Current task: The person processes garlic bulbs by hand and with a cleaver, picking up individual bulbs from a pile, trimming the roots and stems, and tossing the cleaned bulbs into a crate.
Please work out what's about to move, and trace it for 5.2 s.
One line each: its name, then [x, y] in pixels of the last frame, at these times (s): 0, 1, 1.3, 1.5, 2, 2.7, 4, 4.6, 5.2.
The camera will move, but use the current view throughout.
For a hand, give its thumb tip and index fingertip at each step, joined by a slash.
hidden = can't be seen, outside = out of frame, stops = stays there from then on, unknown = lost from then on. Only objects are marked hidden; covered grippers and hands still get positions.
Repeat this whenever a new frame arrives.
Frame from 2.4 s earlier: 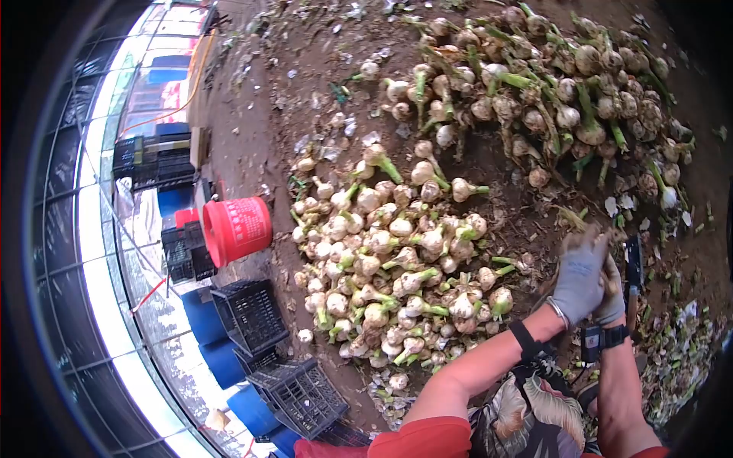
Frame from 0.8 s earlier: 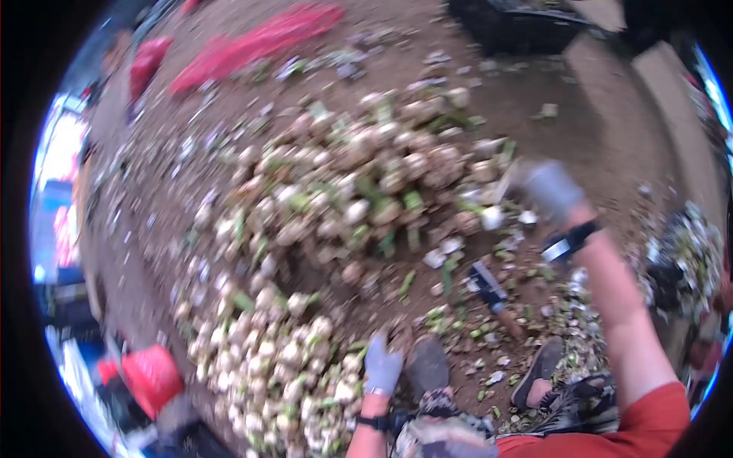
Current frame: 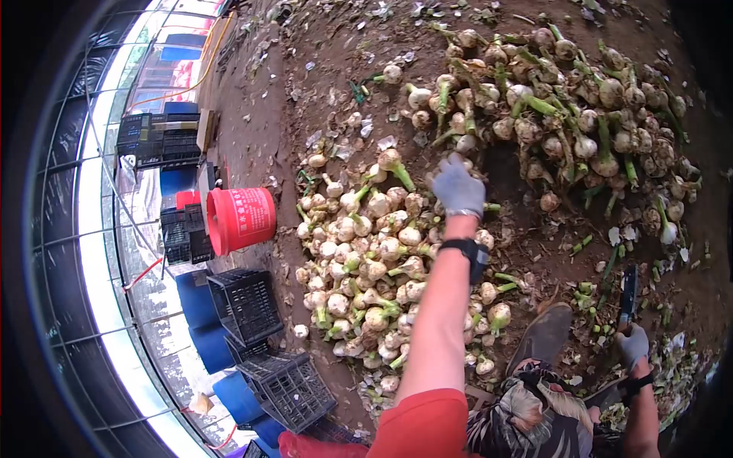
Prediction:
steel cleaver: [628, 298] [608, 307] [574, 303] [566, 306] [634, 277] [643, 297] [558, 311] [643, 278] [621, 292]
pale garlic bulb: hidden [583, 292] [583, 292] [584, 296] [590, 309] hidden hidden hidden hidden
brownish garlic bulb: [550, 202] [550, 202] [550, 202] [550, 202] [550, 202] [550, 202] [569, 292] [593, 311] hidden
left hand: [468, 173]/[457, 160] [574, 307]/[580, 287] [572, 314]/[582, 304] [575, 305]/[584, 303] [588, 312]/[593, 297] [485, 264]/[475, 240] [557, 309]/[571, 297] [575, 302]/[587, 281] [519, 245]/[506, 220]
right hand: [619, 336]/[625, 333] [603, 329]/[606, 315] [603, 332]/[606, 321] [599, 335]/[601, 326] [614, 319]/[612, 309] [618, 322]/[617, 319] [597, 334]/[598, 322] [614, 312]/[605, 303] [604, 324]/[605, 326]

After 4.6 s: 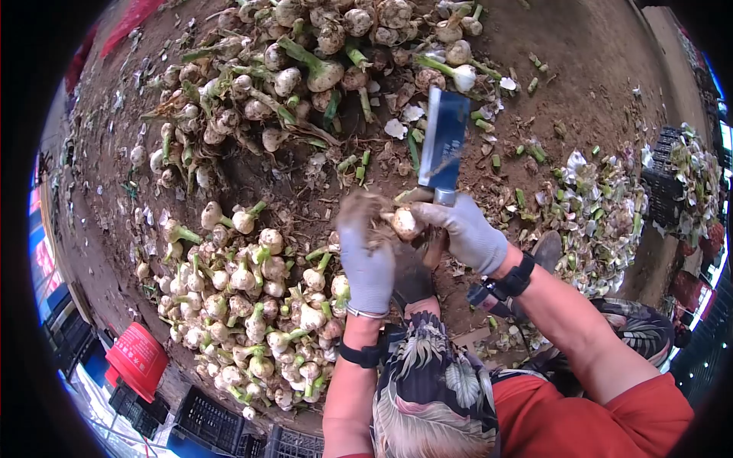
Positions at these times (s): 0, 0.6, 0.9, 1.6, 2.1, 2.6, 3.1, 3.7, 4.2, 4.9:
steel cleaver: [443, 143] [447, 173] [437, 141] [415, 120] [364, 244] [381, 234] [369, 263] [420, 196] [376, 219] [421, 147]
garlic bulb with long stem: [273, 139] [273, 139] [280, 137] [380, 186] [376, 215] [379, 219] [388, 235] [392, 245] [376, 262] hidden
garlic bulb with pale stem: hidden hidden hidden [315, 191] [315, 191] [315, 191] [315, 191] [315, 191] [315, 191] [329, 179]
left hand: [374, 232]/[367, 201] [268, 228]/[243, 216] [281, 140]/[264, 143] [379, 206]/[376, 161] [386, 243]/[382, 217] [387, 250]/[375, 222] [385, 258]/[379, 231] [397, 259]/[380, 228] [378, 250]/[383, 234] [334, 200]/[319, 173]
right hand: [416, 210]/[405, 207] [447, 219]/[456, 218] [437, 197]/[440, 194] [407, 185]/[402, 173] [426, 233]/[410, 218] [437, 227]/[426, 216] [437, 244]/[422, 233] [437, 236]/[436, 230] [404, 253]/[404, 231] [411, 206]/[408, 192]

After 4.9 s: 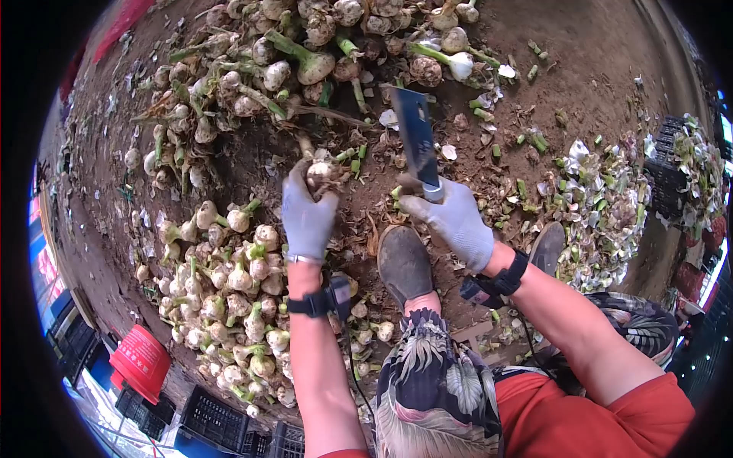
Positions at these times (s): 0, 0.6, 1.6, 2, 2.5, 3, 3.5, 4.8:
steel cleaver: [416, 137] [357, 260] [441, 158] [436, 203] [465, 129] [454, 114] [437, 123] [389, 177]
garlic bulb with pale stem: [322, 174] [366, 225] [418, 248] [332, 305] hidden hidden hidden hidden
garlic bulb with green stem: hidden hidden hidden hidden hidden hidden [264, 146] [395, 213]
left hand: [328, 195]/[312, 168] [382, 251]/[380, 231] [401, 256]/[368, 221] [337, 301]/[331, 286] [301, 104]/[274, 113] [303, 137]/[284, 132] [391, 172]/[378, 161] [409, 237]/[392, 205]
right hand: [406, 200]/[404, 185] [425, 241]/[405, 225] [427, 236]/[409, 225] [457, 235]/[454, 225] [459, 182]/[461, 185] [446, 167]/[449, 169] [424, 176]/[423, 170] [423, 222]/[416, 200]

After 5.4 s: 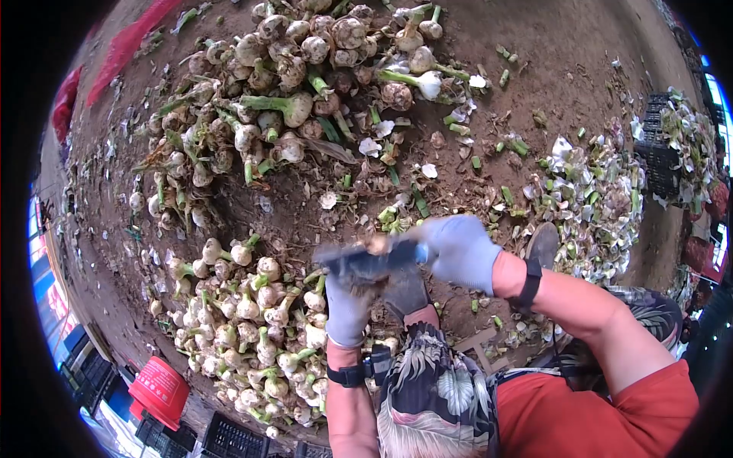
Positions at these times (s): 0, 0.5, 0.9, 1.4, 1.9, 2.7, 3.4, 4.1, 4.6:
steel cleaver: [369, 259] [364, 206] [452, 192] [403, 124] [341, 213] [374, 207] [379, 224] [400, 112] [324, 253]
garlic bulb with green stem: [373, 247] [372, 268] hidden hidden hidden hidden hidden hidden hidden
garlic bulb with yellowish stem: hidden hidden hidden [283, 160] [350, 234] [366, 278] [293, 295] hidden hidden
garlic bulb with thick green stem: [291, 149] [291, 149] [291, 149] [291, 149] [291, 149] [291, 149] [291, 149] [326, 175] [337, 214]
left hand: [373, 280]/[371, 256] [353, 260]/[359, 245] [261, 313]/[246, 306] [311, 192]/[320, 192] [358, 246]/[358, 229] [366, 278]/[360, 253] [296, 289]/[287, 272] [326, 195]/[323, 177] [347, 232]/[333, 213]
right hand: [430, 248]/[418, 238] [387, 252]/[379, 243] [457, 225]/[460, 220] [401, 185]/[404, 179] [386, 221]/[378, 206] [419, 230]/[403, 219] [422, 236]/[423, 233] [384, 173]/[383, 166] [388, 237]/[378, 228]

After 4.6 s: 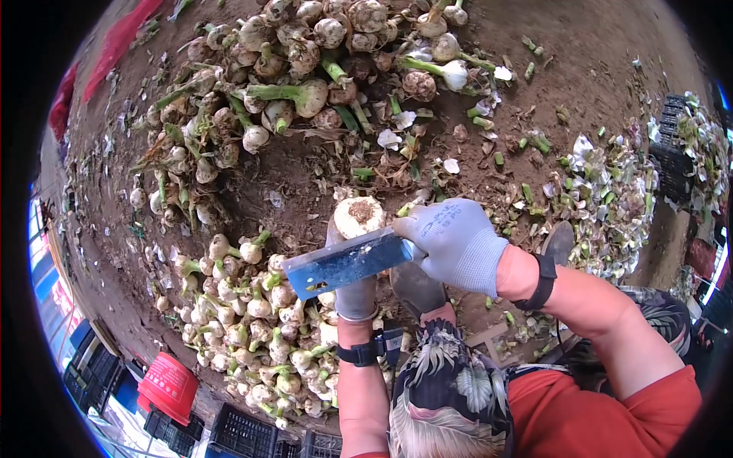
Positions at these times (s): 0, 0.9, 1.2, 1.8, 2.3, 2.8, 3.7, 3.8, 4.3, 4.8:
steel cleaver: [347, 262] [356, 262] [412, 175] [440, 166] [378, 229] [434, 148] [401, 190] [393, 234] [380, 280] [380, 243]
garlic bulb with thick green stem: [359, 216] [358, 231] [367, 248] [399, 253] [356, 299] hidden hidden hidden hidden hidden
dirty brown garlic bulb: [328, 120] [328, 120] [328, 120] [328, 120] [328, 120] [326, 121] [391, 225] [383, 219] [372, 244] [392, 278]
left hand: [369, 236]/[353, 215] [368, 265]/[363, 239] [376, 260]/[364, 229] [396, 271]/[384, 234] [355, 284]/[354, 272] [344, 132]/[315, 136] [393, 244]/[398, 223] [392, 248]/[394, 230] [368, 275]/[367, 248] [388, 283]/[391, 255]
right hand: [415, 245]/[405, 236] [424, 238]/[412, 229] [433, 226]/[426, 221] [427, 232]/[415, 225] [436, 242]/[432, 236] [444, 201]/[448, 193] [447, 206]/[441, 192] [447, 226]/[436, 212] [438, 246]/[426, 240] [443, 229]/[428, 221]

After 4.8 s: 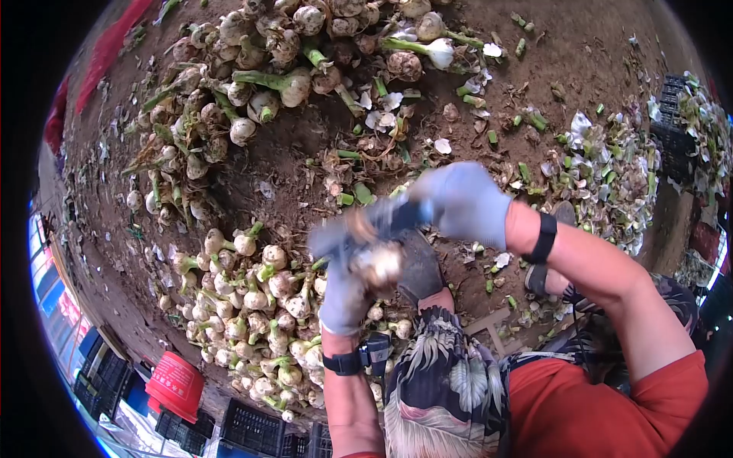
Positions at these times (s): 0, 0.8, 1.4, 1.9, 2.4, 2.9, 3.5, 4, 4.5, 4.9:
steel cleaver: [366, 227] [418, 168] [448, 205] [414, 135] [367, 104] [355, 255] [361, 270] [390, 197] [350, 189] [449, 188]
dirty brown garlic bulb: [379, 263] [386, 225] [314, 273] hidden hidden hidden hidden hidden hidden hidden
white garlic bulb with green stem: [242, 131] [242, 131] [242, 131] [233, 126] [358, 195] [364, 218] [369, 233] [359, 250] [360, 235] [276, 309]
left hand: [376, 268]/[379, 240] [368, 241]/[366, 226] [327, 261]/[324, 255] [255, 141]/[239, 116] [377, 216]/[339, 179] [362, 248]/[366, 224] [376, 256]/[367, 229] [375, 264]/[367, 236] [348, 237]/[357, 220] [270, 320]/[257, 290]
right hand: [432, 210]/[416, 202] [398, 229]/[391, 208] [455, 233]/[466, 218] [428, 188]/[443, 181] [360, 179]/[359, 175] [427, 238]/[412, 224] [436, 252]/[413, 237] [453, 210]/[435, 197] [386, 247]/[385, 233] [452, 219]/[456, 214]

